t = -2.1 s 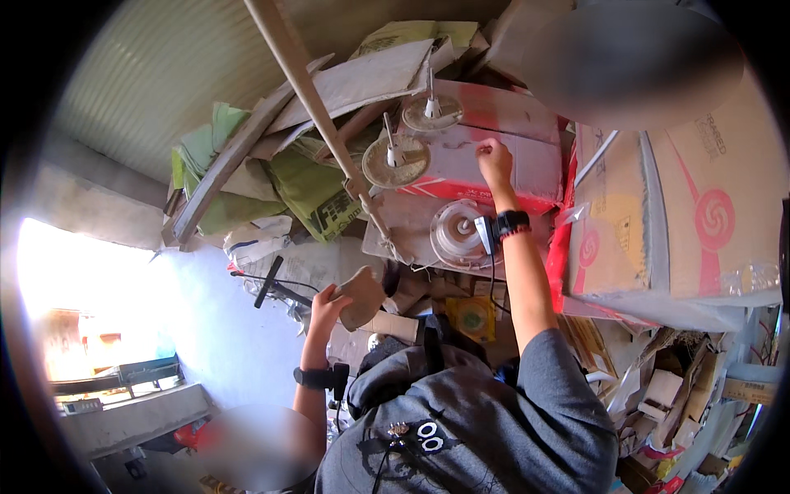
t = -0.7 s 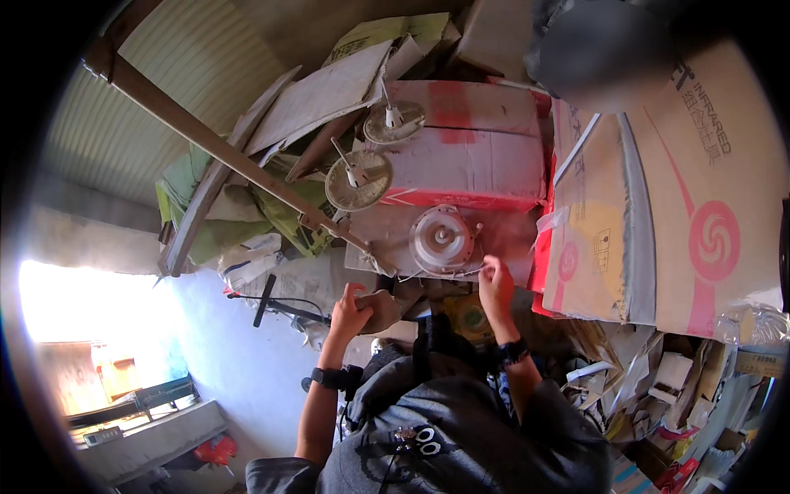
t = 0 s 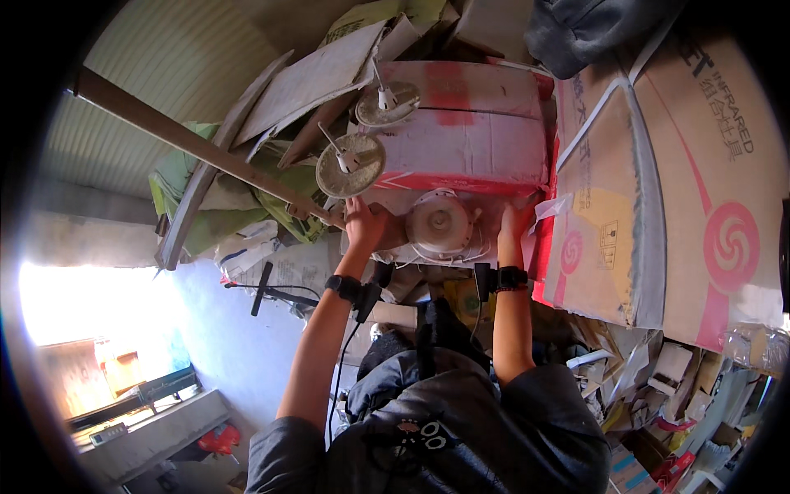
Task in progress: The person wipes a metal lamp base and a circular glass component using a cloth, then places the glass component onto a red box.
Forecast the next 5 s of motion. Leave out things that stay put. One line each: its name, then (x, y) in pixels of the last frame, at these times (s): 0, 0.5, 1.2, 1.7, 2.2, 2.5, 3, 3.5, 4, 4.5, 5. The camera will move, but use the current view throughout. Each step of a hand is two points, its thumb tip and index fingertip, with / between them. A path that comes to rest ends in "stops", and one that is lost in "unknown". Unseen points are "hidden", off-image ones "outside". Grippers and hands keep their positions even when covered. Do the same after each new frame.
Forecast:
brown cleaning cloth: (388, 230) (385, 217) (382, 218) (408, 224) (472, 261) (470, 265) (466, 263) (434, 269) (446, 201) (434, 170) (420, 152)
left hand: (379, 211)/(358, 189) (375, 194)/(370, 185) (371, 201)/(369, 194) (407, 223)/(398, 200) (479, 327)/(502, 318) (461, 339)/(486, 331) (425, 311)/(430, 292) (414, 267)/(409, 248) (422, 196)/(407, 200) (398, 178)/(390, 177) (407, 181)/(403, 155)
right hand: (505, 198)/(536, 187) (518, 194)/(537, 187) (520, 195)/(538, 189) (487, 204)/(496, 198) (495, 274)/(476, 258) (508, 272)/(482, 250) (481, 288)/(489, 254) (457, 288)/(466, 260) (478, 191)/(488, 181) (418, 173)/(448, 149) (406, 159)/(434, 132)

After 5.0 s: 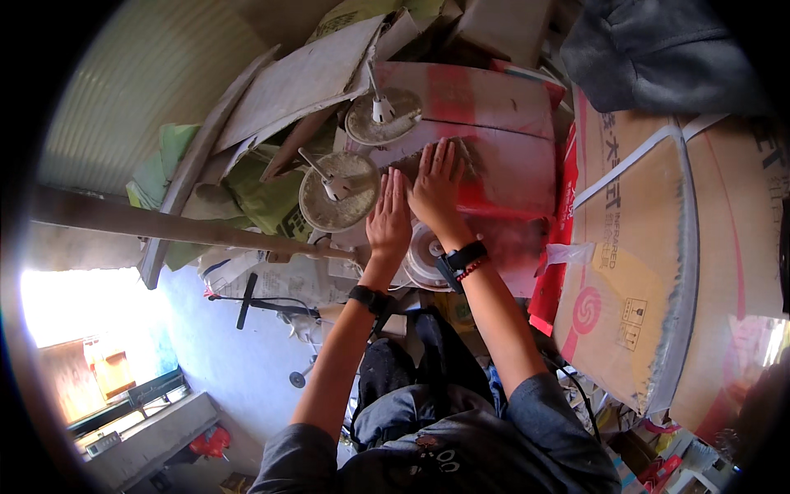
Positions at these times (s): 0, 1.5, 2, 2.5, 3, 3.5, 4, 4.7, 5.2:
brown cleaning cloth: (417, 168) hidden hidden hidden (408, 140) (399, 172) (398, 177) (414, 162) (437, 151)
left hand: (402, 201)/(398, 172) (371, 208)/(355, 202) (377, 217)/(357, 203) (389, 206)/(371, 182) (393, 207)/(374, 182) (371, 196)/(361, 190) (375, 181)/(365, 175) (396, 156)/(383, 132) (421, 148)/(411, 125)
right hand: (402, 175)/(433, 145) (332, 175)/(327, 144) (332, 169)/(339, 135) (361, 153)/(370, 133) (375, 153)/(399, 128) (392, 198)/(413, 167) (404, 204)/(400, 172) (413, 197)/(407, 170) (431, 192)/(434, 166)

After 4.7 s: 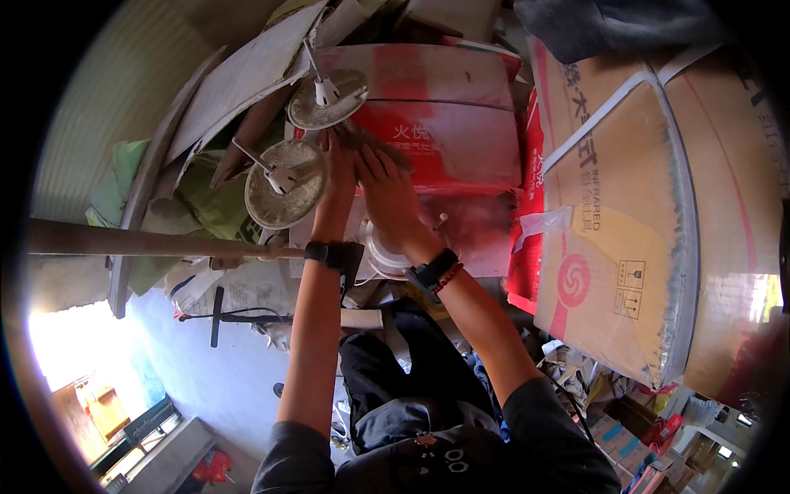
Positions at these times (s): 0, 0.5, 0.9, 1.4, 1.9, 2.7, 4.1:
brown cleaning cloth: (368, 146) (391, 132) (423, 131) (437, 134) (471, 140) (521, 153) (477, 245)
left hand: (348, 142)/(332, 118) (375, 132)/(362, 109) (405, 133)/(397, 107) (423, 133)/(415, 105) (464, 141)/(455, 111) (510, 161)/(521, 132) (470, 234)/(472, 209)
right hand: (370, 183)/(361, 155) (388, 175)/(389, 147) (411, 174)/(419, 149) (426, 175)/(433, 149) (457, 177)/(468, 154) (487, 183)/(502, 174) (503, 243)/(497, 218)

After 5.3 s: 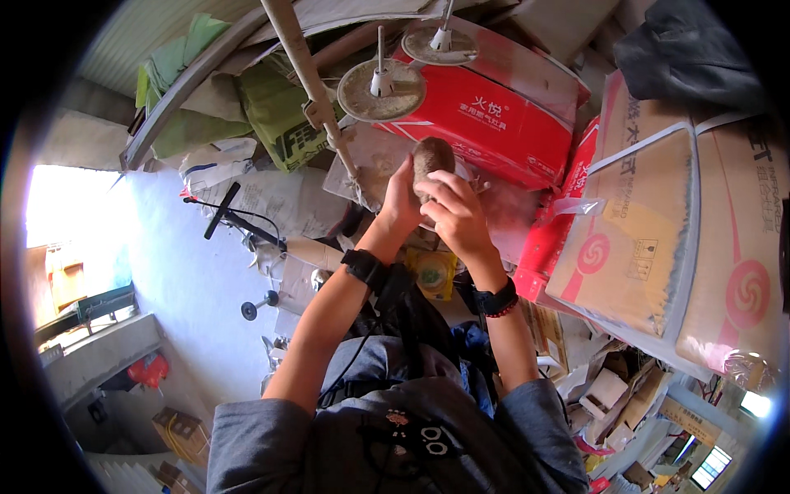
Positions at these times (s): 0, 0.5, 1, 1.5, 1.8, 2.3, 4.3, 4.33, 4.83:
brown cleaning cloth: (433, 165) (411, 178) (405, 190) (424, 227) (405, 207) (388, 214) (471, 147) (473, 149) (521, 180)
left hand: (407, 154)/(442, 153) (384, 156)/(416, 149) (378, 168)/(413, 159) (407, 237)/(419, 218) (383, 212)/(367, 196) (372, 210)/(390, 202) (449, 135)/(421, 121) (452, 136)/(426, 124) (497, 163)/(499, 163)
right hand: (432, 208)/(432, 208) (424, 237)/(425, 225) (430, 245)/(429, 234) (441, 225)/(434, 210) (443, 212)/(447, 202) (400, 258)/(395, 243) (495, 160)/(492, 147) (496, 163)/(493, 150) (532, 184)/(530, 169)

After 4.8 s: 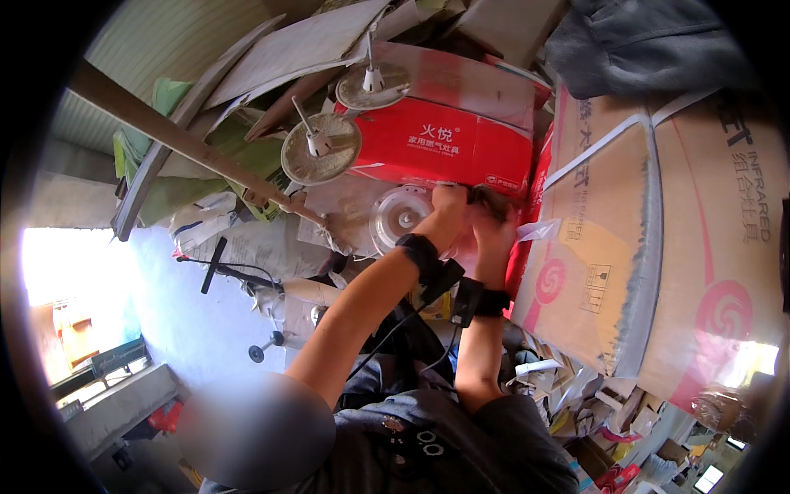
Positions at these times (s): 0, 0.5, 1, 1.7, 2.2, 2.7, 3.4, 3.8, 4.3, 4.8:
brown cleaning cloth: (486, 200) (477, 174) (427, 155) (409, 129) (484, 127) (507, 137) (426, 86) (394, 63) hidden hidden
left hand: (462, 186)/(464, 185) (441, 166)/(439, 168) (399, 165)/(386, 146) (391, 169)/(391, 145) (474, 155)/(487, 133) (498, 157)/(503, 149) (408, 123)/(408, 102) (398, 118)/(387, 107) (402, 135)/(391, 109) (391, 116)/(385, 113)
right hand: (496, 204)/(492, 189) (509, 177)/(505, 170) (466, 153)/(466, 147) (393, 144)/(404, 125) (492, 136)/(505, 127) (519, 148)/(523, 143) (418, 90)/(415, 80) (384, 80)/(383, 67) (377, 94)/(375, 79) (361, 94)/(352, 75)

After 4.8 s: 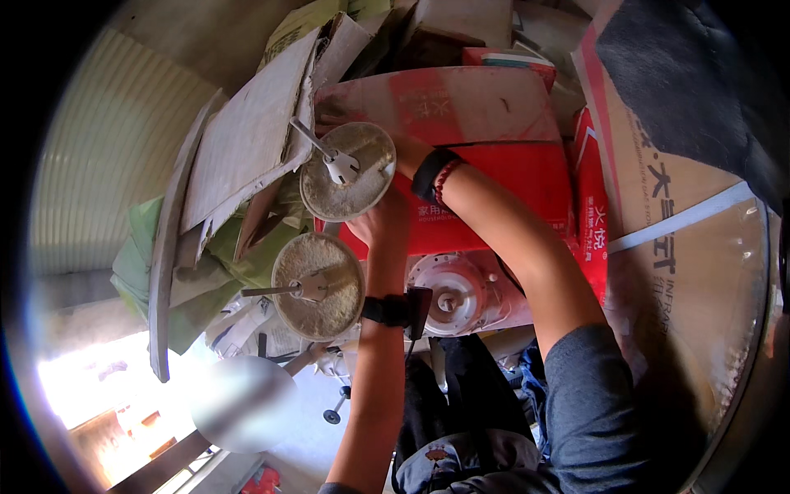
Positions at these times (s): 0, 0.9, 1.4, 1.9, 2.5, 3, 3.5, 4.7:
brown cleaning cloth: hidden (324, 113) (340, 96) (393, 90) (481, 91) (520, 96) (514, 103) (526, 84)
left hand: (383, 180)/(375, 176) (392, 169)/(369, 152) (401, 160)/(376, 138) (441, 152)/(414, 117) (503, 153)/(491, 114) (515, 158)/(508, 119) (518, 168)/(513, 128) (467, 223)/(465, 192)
right hand: (336, 165)/(316, 145) (320, 133)/(311, 107) (341, 117)/(337, 86) (391, 102)/(392, 71) (475, 88)/(488, 63) (508, 96)/(525, 94) (496, 108)/(519, 103) (531, 98)/(537, 86)

